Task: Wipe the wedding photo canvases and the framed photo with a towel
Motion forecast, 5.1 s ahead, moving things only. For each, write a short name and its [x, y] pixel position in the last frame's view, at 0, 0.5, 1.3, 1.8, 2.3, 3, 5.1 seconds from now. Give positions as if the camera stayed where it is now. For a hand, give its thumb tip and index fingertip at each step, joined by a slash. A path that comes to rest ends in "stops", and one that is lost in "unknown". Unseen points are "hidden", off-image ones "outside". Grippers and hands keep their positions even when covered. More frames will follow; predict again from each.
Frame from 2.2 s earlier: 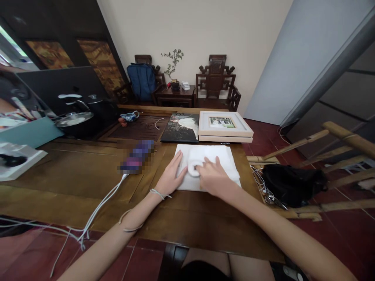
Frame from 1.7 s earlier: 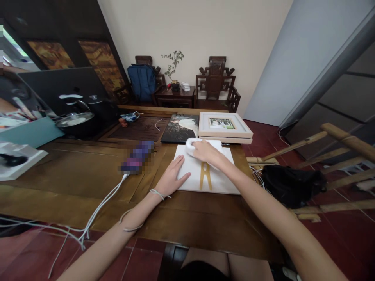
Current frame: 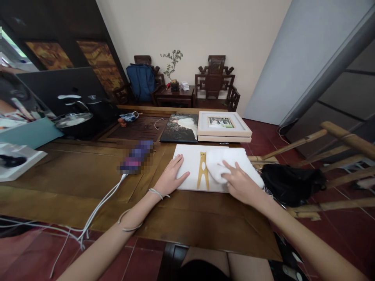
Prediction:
white folded towel: [231, 165] [235, 176] [211, 159] [206, 164] [208, 178] [196, 155] [295, 173]
white wedding photo canvas: [204, 168] [204, 168] [204, 168] [204, 168] [204, 168] [204, 168] [250, 146]
left hand: [189, 173]/[186, 157] [189, 173]/[185, 157] [184, 169]/[185, 157] [184, 169]/[185, 157] [183, 170]/[186, 157] [174, 158]/[176, 148] [186, 194]/[183, 176]
right hand: [233, 183]/[220, 179] [234, 202]/[222, 198] [202, 180]/[195, 175] [202, 184]/[193, 180] [195, 202]/[191, 197] [185, 178]/[181, 171] [263, 168]/[270, 161]

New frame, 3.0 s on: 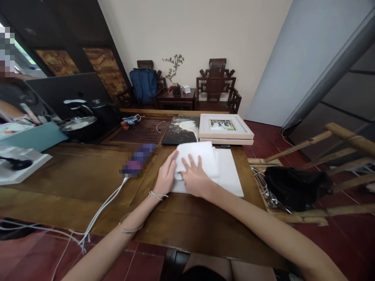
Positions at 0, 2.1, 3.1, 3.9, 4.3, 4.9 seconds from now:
white folded towel: [197, 158] [299, 178] [245, 169] [230, 178] stops
white wedding photo canvas: [206, 173] [251, 149] [185, 163] [180, 133] [179, 129] [181, 123]
dark wedding photo canvas: [182, 130] [182, 130] hidden hidden hidden [180, 145]
left hand: [175, 161]/[177, 151] [187, 198]/[184, 179] [168, 189]/[166, 168] [186, 163]/[186, 156] unknown
right hand: [186, 181]/[182, 174] [265, 172]/[272, 164] [236, 181]/[236, 187] [213, 149]/[197, 143] [211, 141]/[194, 136] [220, 138]/[201, 132]

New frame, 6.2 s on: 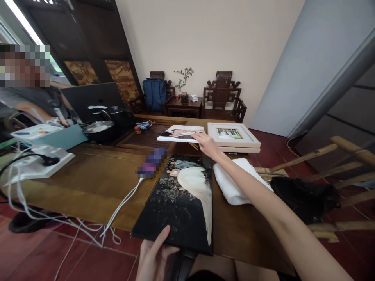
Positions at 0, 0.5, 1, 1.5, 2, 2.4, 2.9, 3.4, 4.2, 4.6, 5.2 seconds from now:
white folded towel: [240, 181] [240, 181] [240, 181] [240, 181] [240, 181] [240, 181] [246, 171] [297, 179] [258, 192] [257, 192] [255, 192]
white wedding photo canvas: [182, 133] [186, 137] [189, 139] [191, 138] stops
dark wedding photo canvas: [180, 198] [181, 199] [182, 200] [182, 199] [182, 197] [181, 194] [182, 195] [208, 191] [210, 177] stops
left hand: [171, 228]/[166, 219] [173, 228]/[167, 221] [172, 229]/[166, 221] [173, 228]/[167, 219] [172, 227]/[165, 216] [174, 224]/[167, 212] [169, 218]/[165, 211] [175, 184]/[179, 183] [186, 165]/[189, 168] [190, 171]/[182, 164] [190, 170]/[184, 162]
right hand: [202, 143]/[190, 137] [202, 145]/[192, 138] [199, 152]/[195, 143] unknown

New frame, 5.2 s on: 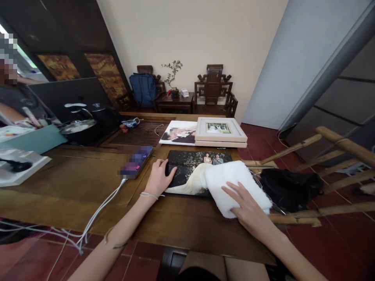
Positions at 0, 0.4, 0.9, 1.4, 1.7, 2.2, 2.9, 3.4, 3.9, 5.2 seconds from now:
white folded towel: [236, 186] [236, 186] [233, 175] [228, 161] [234, 201] [221, 150] [222, 161] [226, 197] [215, 152] [204, 198]
left hand: [175, 167]/[170, 160] [177, 168]/[175, 156] [179, 170]/[181, 161] [179, 172]/[180, 160] stops
right hand: [234, 205]/[234, 215] [243, 209]/[232, 214] [242, 195]/[230, 195] [233, 177]/[222, 175] [245, 227]/[229, 227] [226, 160]/[217, 157] [225, 177]/[212, 171] [232, 227]/[213, 221] [216, 163]/[205, 160] [195, 227]/[186, 219]

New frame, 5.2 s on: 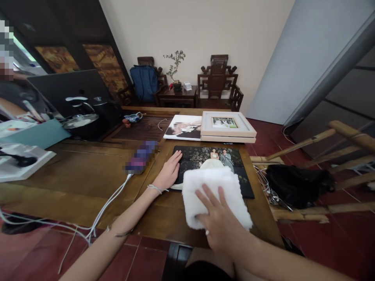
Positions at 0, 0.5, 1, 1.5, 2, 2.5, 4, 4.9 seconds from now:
white folded towel: [214, 195] [205, 146] [214, 194] [194, 164] [213, 155] [216, 147] [238, 203] [238, 203]
left hand: [180, 164]/[185, 154] [179, 163]/[184, 154] [179, 163]/[184, 154] [169, 156]/[172, 143] [184, 165]/[185, 155] stops
right hand: [205, 225]/[195, 216] [198, 159]/[189, 152] [211, 220]/[197, 213] [189, 182]/[180, 180] [209, 167]/[199, 162] [215, 154]/[208, 152] [253, 235]/[231, 227] [248, 238]/[228, 230]

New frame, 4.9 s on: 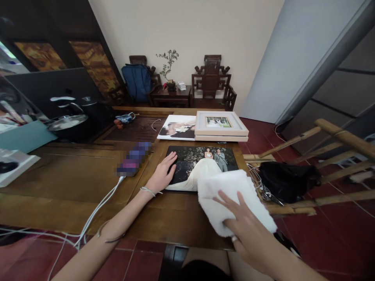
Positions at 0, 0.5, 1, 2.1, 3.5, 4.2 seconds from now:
white folded towel: [231, 200] [214, 146] [216, 193] [205, 153] [187, 178] [188, 145]
left hand: [177, 165]/[179, 156] [177, 165]/[180, 156] [176, 165]/[180, 155] [177, 163]/[180, 154] [163, 154]/[169, 146] [177, 165]/[180, 155]
right hand: [241, 234]/[221, 227] [214, 158]/[203, 155] [216, 221]/[200, 215] [202, 165]/[192, 161] [185, 203]/[178, 203] [184, 152]/[176, 150]

